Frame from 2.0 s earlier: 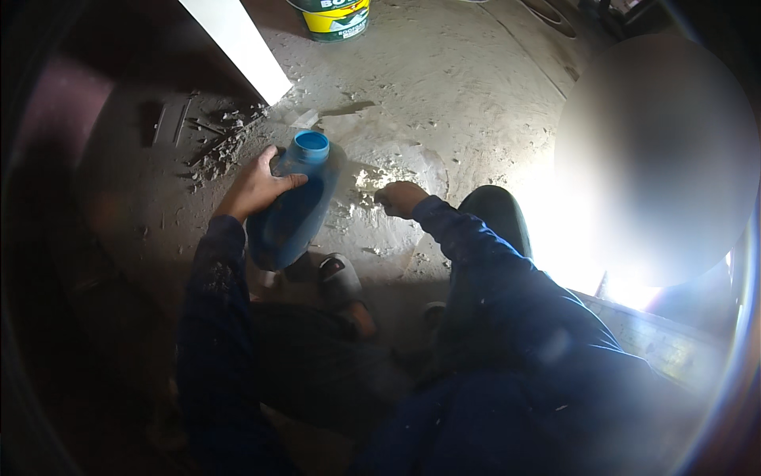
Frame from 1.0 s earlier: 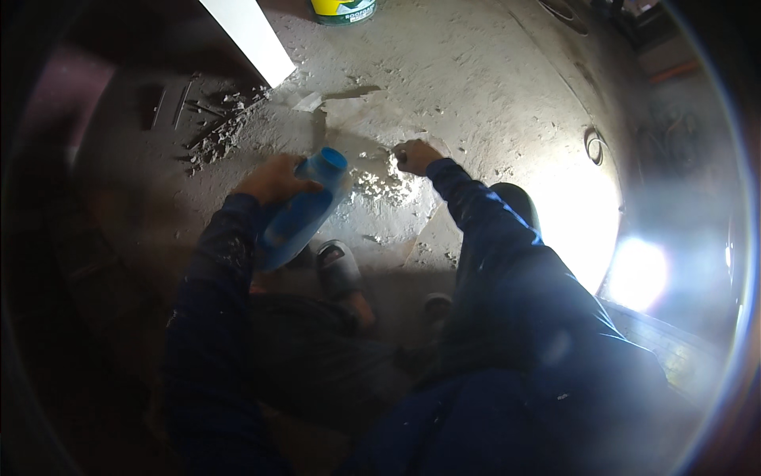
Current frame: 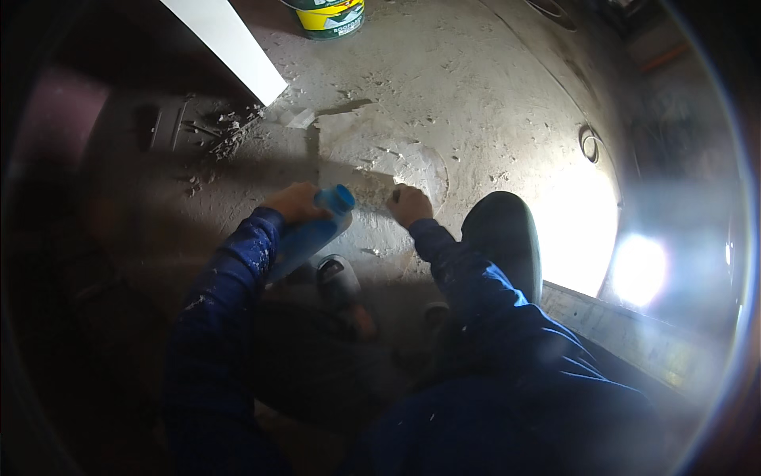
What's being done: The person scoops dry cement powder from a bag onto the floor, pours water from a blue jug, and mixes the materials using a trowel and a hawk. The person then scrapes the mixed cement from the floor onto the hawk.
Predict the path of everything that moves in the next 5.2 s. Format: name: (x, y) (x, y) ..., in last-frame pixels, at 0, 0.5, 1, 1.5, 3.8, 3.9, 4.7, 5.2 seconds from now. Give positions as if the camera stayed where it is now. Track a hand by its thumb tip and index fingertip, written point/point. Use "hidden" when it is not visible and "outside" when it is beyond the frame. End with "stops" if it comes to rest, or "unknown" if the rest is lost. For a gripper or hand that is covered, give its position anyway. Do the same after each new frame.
blue plastic jug: (309, 233) (315, 237) (320, 238) (329, 231) (210, 227) stops
putty knife trowel: (384, 194) (365, 194) (375, 208) (380, 202) (377, 183) (374, 187) (352, 212) (361, 206)
left hand: (329, 216)/(318, 199) (331, 219)/(319, 205) (340, 222)/(324, 210) (347, 217)/(332, 201) (244, 179)/(229, 178) (234, 175)/(223, 178) (303, 262)/(279, 264) (288, 260)/(280, 260)
right hand: (387, 199)/(394, 196) (364, 200)/(371, 197) (377, 193)/(383, 190) (385, 194)/(391, 191) (387, 186)/(382, 179) (386, 187)/(381, 179) (355, 203)/(355, 196) (365, 199)/(366, 191)

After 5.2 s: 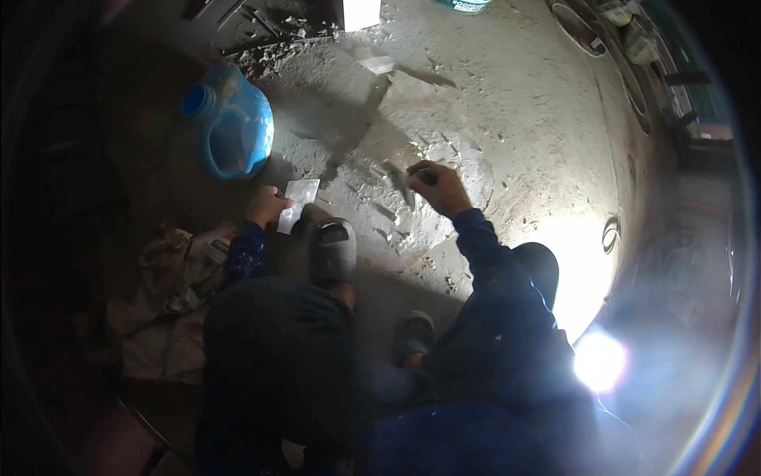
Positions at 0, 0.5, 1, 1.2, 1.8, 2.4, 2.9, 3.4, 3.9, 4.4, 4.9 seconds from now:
putty knife trowel: (403, 184) (444, 170) (440, 181) (412, 171) (418, 169) (450, 164) (426, 193) (401, 176) (439, 213) (420, 217) (391, 204)
square metal hawk: (298, 202) outside outside outside (204, 19) outside outside (137, 24) hidden hidden hidden
left hand: (288, 200)/(279, 196) outside outside outside outside/(216, 2) outside outside outside outside outside outside
right hand: (413, 180)/(415, 172) (458, 164)/(457, 157) (444, 179)/(450, 175) (418, 165)/(427, 159) (432, 177)/(430, 169) (454, 174)/(452, 163) (437, 205)/(437, 196) (394, 182)/(404, 178) (433, 209)/(440, 199) (418, 220)/(429, 210) (389, 199)/(395, 203)

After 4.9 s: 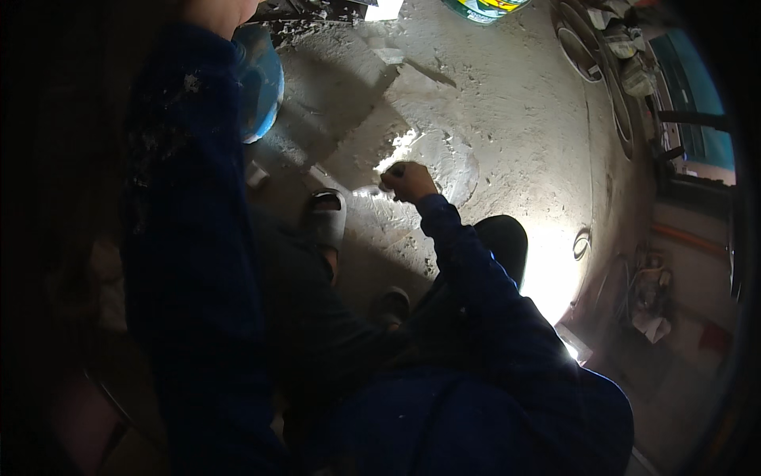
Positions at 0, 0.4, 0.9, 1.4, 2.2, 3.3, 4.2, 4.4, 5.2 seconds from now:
putty knife trowel: (384, 182) (421, 146) (405, 153) (387, 172) (410, 167) (421, 128) (417, 109) (417, 105) hidden
square metal hawk: hidden outside outside outside outside outside (327, 8) (325, 12) outside
right hand: (384, 177)/(388, 182) (421, 140)/(424, 144) (417, 188)/(408, 165) (389, 202)/(395, 179) (410, 179)/(415, 169) (431, 135)/(429, 138) (442, 129)/(442, 126) (438, 114)/(438, 111) (405, 137)/(408, 134)

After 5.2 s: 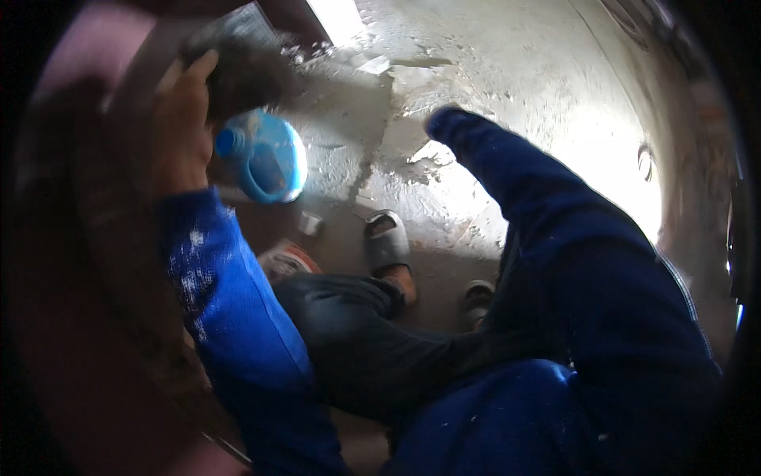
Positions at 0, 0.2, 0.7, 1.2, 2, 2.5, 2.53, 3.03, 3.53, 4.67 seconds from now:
putty knife trowel: hidden hidden hidden hidden (459, 109) (456, 118) (458, 118) (458, 113) (473, 145) (478, 112)
square metal hawk: (241, 69) (252, 65) (254, 59) (254, 70) (421, 149) (433, 121) (435, 120) (431, 124) (418, 145) (420, 130)
left hand: (216, 52)/(218, 43) (230, 63)/(225, 46) (223, 61)/(225, 41) (226, 55)/(214, 60) (406, 150)/(406, 143) (418, 114)/(436, 112) (418, 114)/(437, 112) (415, 116)/(434, 113) (411, 143)/(411, 137) (404, 128)/(415, 119)
right hand: (428, 133)/(431, 129) (429, 116)/(431, 112) (414, 107)/(415, 104) (418, 131)/(420, 132) (492, 134)/(483, 126) (485, 149)/(478, 128) (485, 147)/(479, 127) (483, 140)/(480, 129) (487, 162)/(494, 159) (506, 118)/(500, 153)

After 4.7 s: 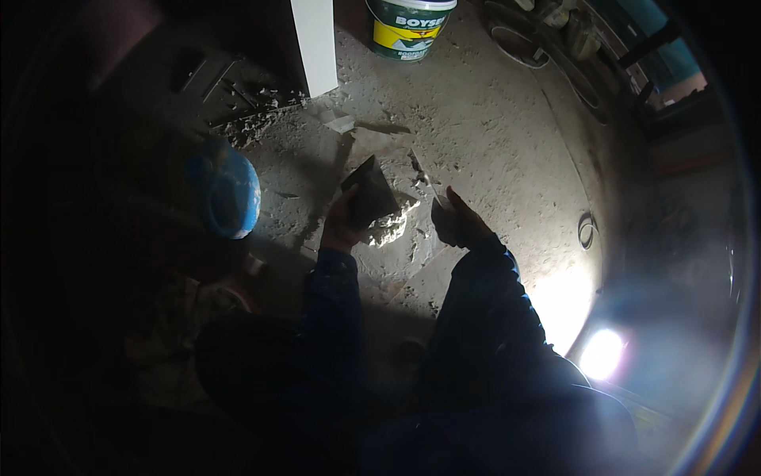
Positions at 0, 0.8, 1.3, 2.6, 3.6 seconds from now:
putty knife trowel: (424, 181) (419, 168) (433, 194) (394, 207) (355, 240)
square metal hawk: (370, 192) (397, 174) (365, 212) (313, 92) (320, 102)
left hand: (355, 188)/(367, 181) (381, 167)/(394, 162) (354, 204)/(348, 199) (298, 121)/(295, 118) (300, 117)/(295, 117)
right hand: (449, 188)/(439, 220) (429, 194)/(427, 204) (440, 204)/(451, 219) (402, 213)/(408, 214) (362, 240)/(378, 238)

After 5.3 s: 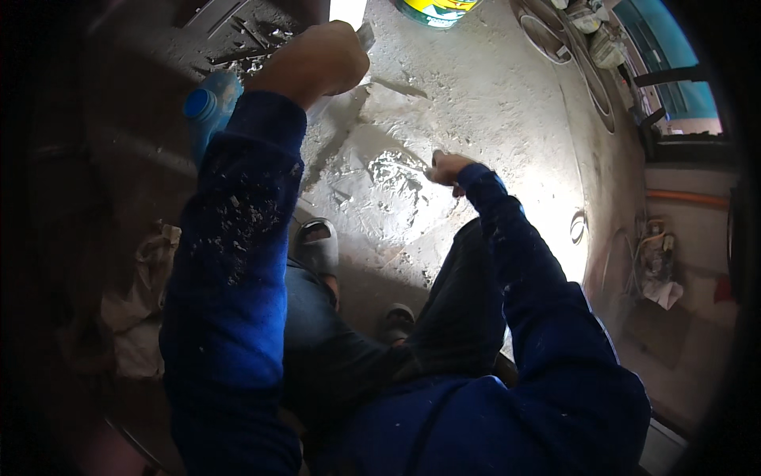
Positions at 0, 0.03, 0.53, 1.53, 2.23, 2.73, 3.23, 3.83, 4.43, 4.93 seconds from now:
putty knife trowel: (419, 162) (419, 170) (406, 181) (405, 174) (396, 185) (400, 182) (401, 173) (390, 166) (388, 174) (397, 158)
square metal hawk: (361, 39) (361, 39) (349, 65) (341, 66) (354, 66) (359, 66) (365, 58) (368, 47) (362, 48) (368, 48)
left hand: (344, 56)/(338, 52) (343, 56)/(336, 52) (345, 55)/(338, 41) (334, 53)/(331, 40) (345, 58)/(338, 46) (346, 59)/(341, 45) (340, 71)/(335, 59) (340, 68)/(335, 59) (332, 59)/(330, 48) (325, 66)/(326, 50)
right hand: (426, 174)/(435, 166) (427, 180)/(437, 172) (393, 194)/(406, 190) (395, 187)/(404, 183) (382, 209)/(386, 199) (380, 210)/(388, 198) (392, 193)/(399, 189) (389, 181)/(394, 173) (392, 188)/(396, 182) (401, 168)/(410, 166)

